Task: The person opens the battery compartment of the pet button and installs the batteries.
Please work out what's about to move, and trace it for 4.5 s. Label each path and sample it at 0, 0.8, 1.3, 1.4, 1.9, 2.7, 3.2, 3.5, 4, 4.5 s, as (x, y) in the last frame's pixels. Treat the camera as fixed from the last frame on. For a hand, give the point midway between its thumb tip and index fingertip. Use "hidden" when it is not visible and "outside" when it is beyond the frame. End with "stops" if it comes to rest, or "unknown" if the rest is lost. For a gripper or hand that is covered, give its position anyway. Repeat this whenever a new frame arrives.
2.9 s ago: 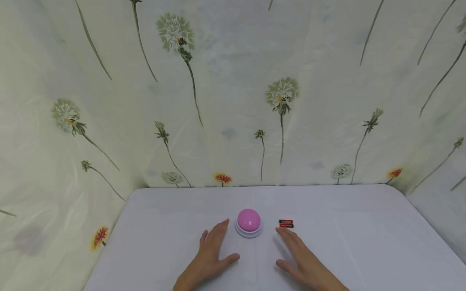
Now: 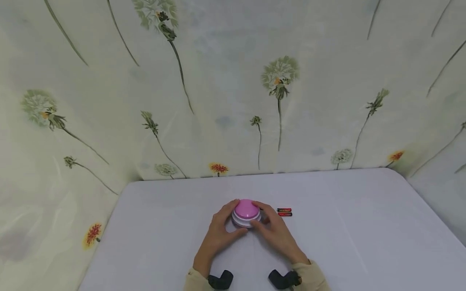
right hand: (261, 210) (264, 207) (263, 209) (263, 209) (263, 210) (264, 208) (261, 209) (261, 208) (254, 218) (256, 219)

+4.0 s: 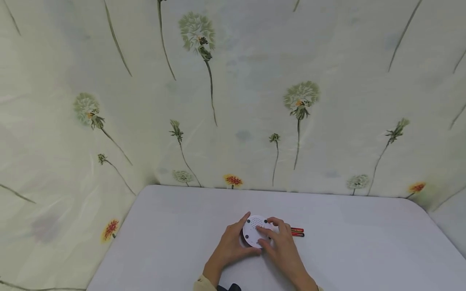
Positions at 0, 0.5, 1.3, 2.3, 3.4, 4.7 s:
white battery compartment cover: (258, 238) (257, 236) (256, 235) (257, 234) (262, 240) (269, 269)
right hand: (266, 232) (267, 233) (268, 231) (268, 233) (274, 244) (278, 271)

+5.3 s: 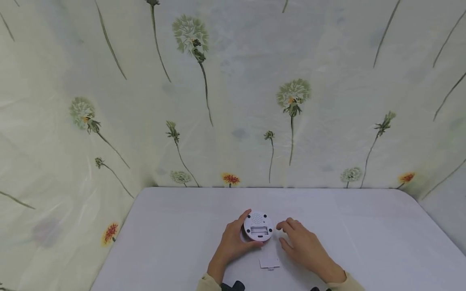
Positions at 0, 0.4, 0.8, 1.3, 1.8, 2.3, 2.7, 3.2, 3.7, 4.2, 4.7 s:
red and black battery: (294, 228) (294, 228) (293, 229) (292, 231) (286, 226) (278, 223) (274, 225) (266, 228) (264, 227) (260, 228) (258, 228)
right hand: (285, 233) (298, 229) (299, 228) (298, 230) (292, 226) (283, 223) (280, 225) (273, 227) (272, 227) (268, 226) (267, 226)

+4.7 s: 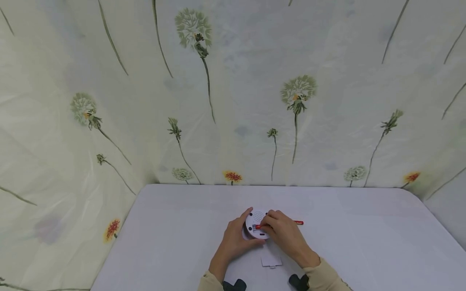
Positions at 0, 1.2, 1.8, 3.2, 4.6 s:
red and black battery: (297, 222) (297, 222) (297, 222) (296, 223) (278, 217)
right hand: (270, 224) (267, 225) (265, 225) (298, 222) (280, 217)

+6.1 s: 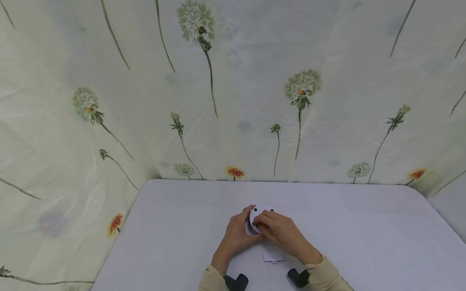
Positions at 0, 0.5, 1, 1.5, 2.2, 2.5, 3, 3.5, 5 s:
right hand: (264, 223) (264, 225) (264, 224) (268, 212) (270, 211) (270, 211) (270, 211) (278, 209) (282, 256)

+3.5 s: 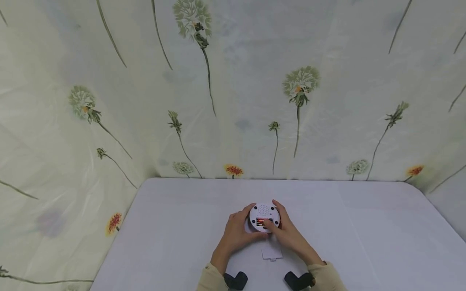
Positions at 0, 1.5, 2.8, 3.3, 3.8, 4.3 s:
white battery compartment cover: (272, 254) (269, 252) (268, 232) (266, 227) (265, 225) (265, 223)
right hand: (276, 207) (280, 254) (279, 237) (276, 231) (276, 228) (274, 224)

